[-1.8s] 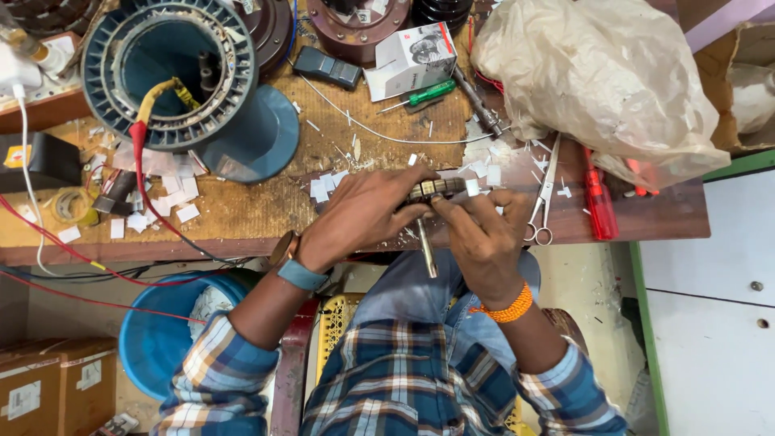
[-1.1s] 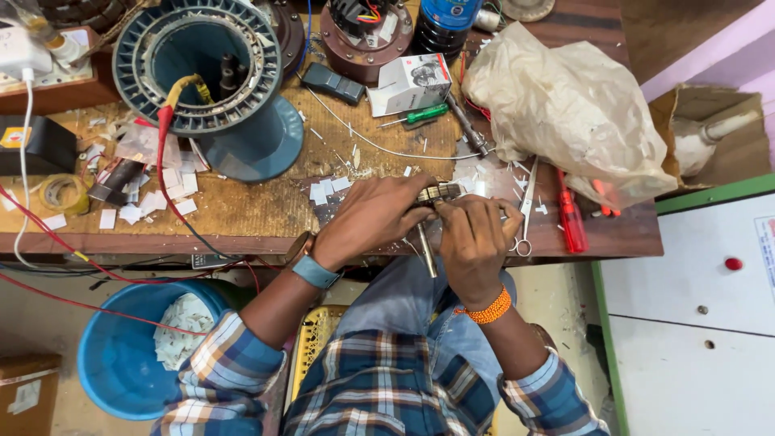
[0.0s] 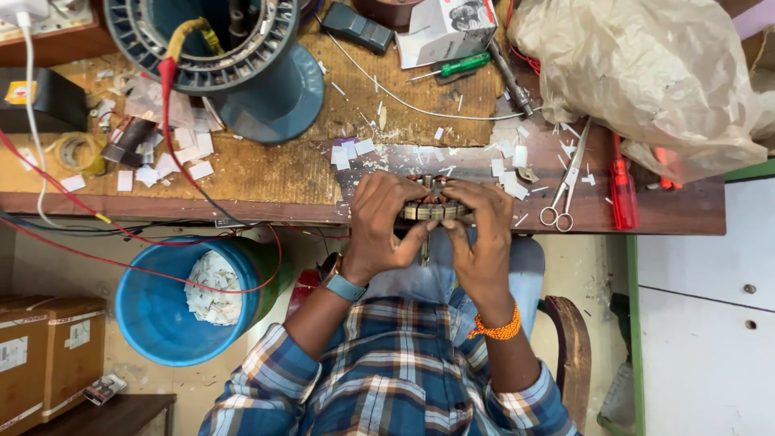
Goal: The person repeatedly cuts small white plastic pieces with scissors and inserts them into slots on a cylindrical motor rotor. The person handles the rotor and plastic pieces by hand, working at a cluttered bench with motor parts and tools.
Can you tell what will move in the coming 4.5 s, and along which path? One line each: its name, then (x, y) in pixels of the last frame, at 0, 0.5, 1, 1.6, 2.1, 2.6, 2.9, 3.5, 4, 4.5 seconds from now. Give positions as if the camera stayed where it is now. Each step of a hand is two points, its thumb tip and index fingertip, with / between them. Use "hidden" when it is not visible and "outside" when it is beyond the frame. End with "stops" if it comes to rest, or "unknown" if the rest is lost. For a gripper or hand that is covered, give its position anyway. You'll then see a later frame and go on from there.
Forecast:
motor rotor with shaft: (434, 210) (432, 202) (434, 204) (434, 184) (427, 113) stops
metal scissors: (569, 179) (569, 179) (569, 179) (569, 179) (569, 179) (569, 179) (569, 179) (569, 179) (569, 179) (547, 202)
small white plastic piece: (498, 167) (498, 167) (498, 167) (498, 167) (492, 171) (449, 223) (505, 264) (524, 296) (450, 266) (451, 241)
left hand: (433, 218)/(422, 193) (431, 237)/(426, 196) (421, 229)/(430, 209) (400, 188)/(432, 179) (388, 130)/(416, 92) (396, 166)/(395, 136) (433, 279)/(438, 266) (518, 293)/(517, 287) (457, 269)/(459, 261) (451, 240)/(451, 225)
right hand: (441, 213)/(450, 189) (442, 225)/(452, 196) (454, 235)/(453, 199) (488, 215)/(504, 186) (496, 158)/(495, 148) (452, 232)/(458, 224) (506, 262)/(512, 248) (536, 298)/(555, 276) (577, 211)/(579, 205) (539, 252)/(577, 226)

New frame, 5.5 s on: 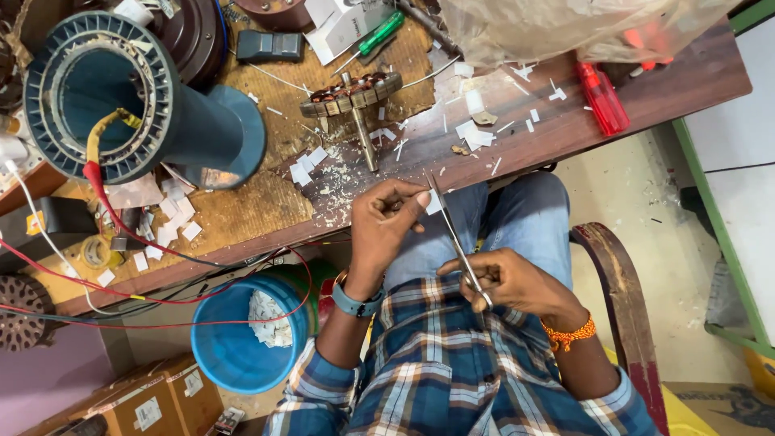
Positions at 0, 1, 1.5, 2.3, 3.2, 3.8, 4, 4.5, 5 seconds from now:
metal scissors: (455, 240) (544, 177) (492, 189) (533, 190) (448, 253) (441, 244) (442, 243) (453, 247) (524, 167)
small white plastic piece: (432, 202) (427, 204) hidden hidden (419, 210) (411, 209) (409, 210) (412, 210) (434, 203)
left hand: (425, 197)/(426, 193) (427, 198)/(433, 187) (458, 268)/(465, 204) (459, 240)/(471, 227) (413, 202)/(414, 197) (401, 202)/(404, 197) (400, 201)/(402, 198) (403, 200)/(406, 199) (426, 202)/(424, 181)
right hand: (464, 307)/(441, 271) (499, 235)/(487, 217) (467, 260)/(459, 238) (473, 230)/(478, 210) (460, 307)/(439, 278) (461, 307)/(437, 273) (465, 305)/(440, 274) (474, 300)/(459, 277) (490, 230)/(479, 206)

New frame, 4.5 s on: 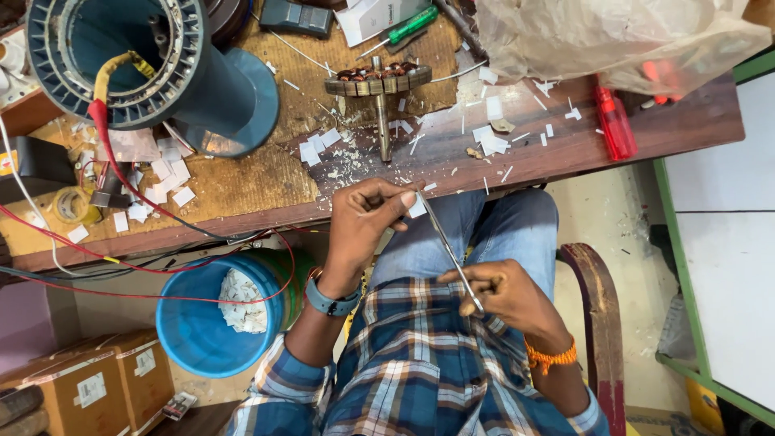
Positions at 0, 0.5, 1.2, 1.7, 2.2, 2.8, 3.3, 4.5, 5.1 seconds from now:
metal scissors: (448, 249) (533, 180) (448, 237) (442, 236) (552, 204) (551, 116) stops
small white plastic piece: (417, 207) (438, 203) (431, 189) (423, 189) (398, 177) (423, 208) (428, 209) (440, 207) (423, 208)
left hand: (409, 195)/(411, 195) (431, 200)/(431, 180) (424, 185)/(429, 184) (415, 185)/(420, 185) (392, 183)/(392, 176) (415, 207)/(413, 204) (424, 208)/(423, 205) (441, 206)/(436, 199) (416, 208)/(416, 205)
right hand: (461, 304)/(449, 280) (489, 236)/(478, 213) (445, 308)/(432, 269) (442, 302)/(431, 271) (531, 238)/(539, 207) (481, 186)/(472, 163) (434, 214)/(440, 204) (443, 199)/(447, 184) (427, 214)/(435, 204)

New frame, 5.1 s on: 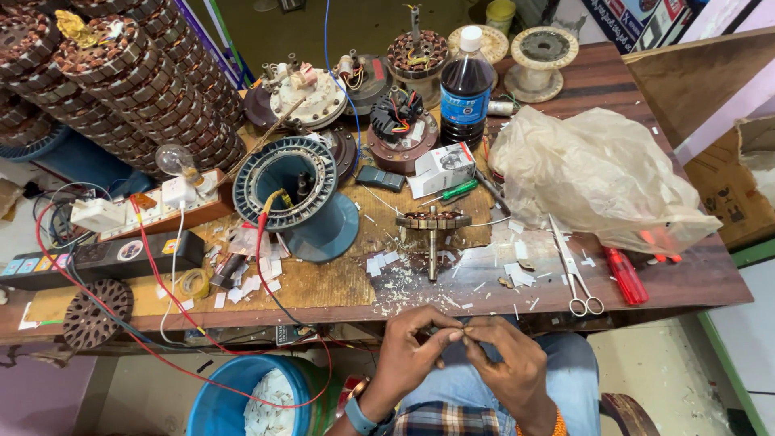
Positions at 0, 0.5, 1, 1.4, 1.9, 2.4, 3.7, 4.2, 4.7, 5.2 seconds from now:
motor rotor with shaft: (432, 222) (432, 222) (432, 222) (432, 222) (432, 222) (440, 227) (448, 247) (450, 247) (452, 252) (458, 265)
small white plastic piece: (463, 332) (463, 341) (462, 343) (465, 380) (489, 347) (560, 331) (459, 271) (462, 253) (465, 257) (469, 273)
left hand: (456, 331)/(456, 328) (453, 341)/(450, 342) (455, 344)/(455, 337) (457, 388)/(461, 367) (462, 339)/(465, 304) (432, 240)/(436, 191) (450, 263)/(457, 232) (453, 264)/(458, 234) (462, 269)/(459, 242) (462, 279)/(463, 254)
right hand: (466, 338)/(473, 329) (471, 343)/(471, 333) (467, 349)/(472, 336) (472, 377)/(476, 377) (497, 345)/(497, 342) (561, 331)/(563, 327) (460, 267)/(467, 261) (475, 258)/(472, 250) (475, 258)/(474, 246) (480, 277)/(480, 267)

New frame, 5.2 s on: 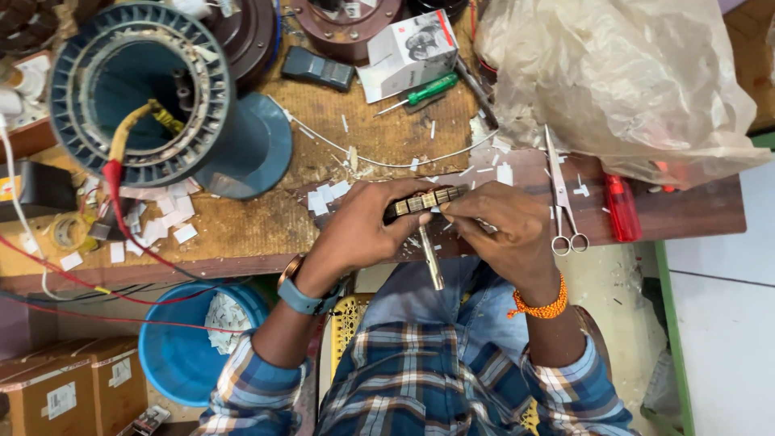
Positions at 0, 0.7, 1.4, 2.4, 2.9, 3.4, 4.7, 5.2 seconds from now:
motor rotor with shaft: (424, 202) (443, 193) (446, 192) (434, 200) (415, 218) (418, 235) (427, 189) (424, 148)
left hand: (427, 218)/(430, 182) (444, 212)/(444, 170) (442, 215)/(442, 180) (426, 221)/(442, 183) (417, 232)/(401, 201) (415, 248)/(401, 215) (404, 212)/(408, 180) (411, 172)/(414, 128)
right hand: (450, 214)/(452, 204) (474, 211)/(463, 198) (469, 211)/(461, 200) (457, 217)/(443, 203) (429, 230)/(436, 195) (433, 238)/(434, 213) (514, 235)/(516, 217) (505, 210)/(505, 197)

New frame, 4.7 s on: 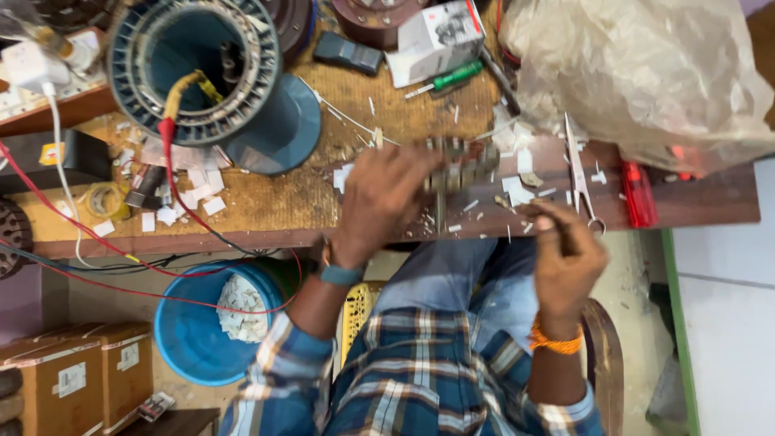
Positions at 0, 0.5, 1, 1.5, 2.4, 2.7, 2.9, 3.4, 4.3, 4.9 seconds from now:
motor rotor with shaft: (453, 167) (451, 129) (442, 128) stops
metal scissors: (579, 178) (579, 178) (579, 178) (579, 178) (596, 221) (546, 283) (501, 303) (489, 297) (483, 298) (519, 263)
small white plastic piece: (517, 191) (517, 191) (524, 194) (526, 237) (469, 246) (481, 252) (484, 260) (473, 257) (460, 246) hidden
left hand: (428, 191)/(435, 158) (436, 154)/(443, 108) (437, 175)/(431, 116) (489, 281)/(496, 249) (457, 246)/(456, 236) (465, 243)/(467, 237) (471, 250)/(470, 244) (462, 244)/(461, 242) (449, 234)/(447, 235) (455, 294)/(463, 244)
right hand: (536, 216)/(538, 198) (525, 194)/(525, 182) (522, 179)/(527, 166) (536, 241)/(534, 233) (561, 265)/(610, 224) (499, 325)/(497, 289) (463, 360)/(452, 315) (454, 346)/(440, 317) (467, 346)/(453, 330) (452, 289)/(456, 266)

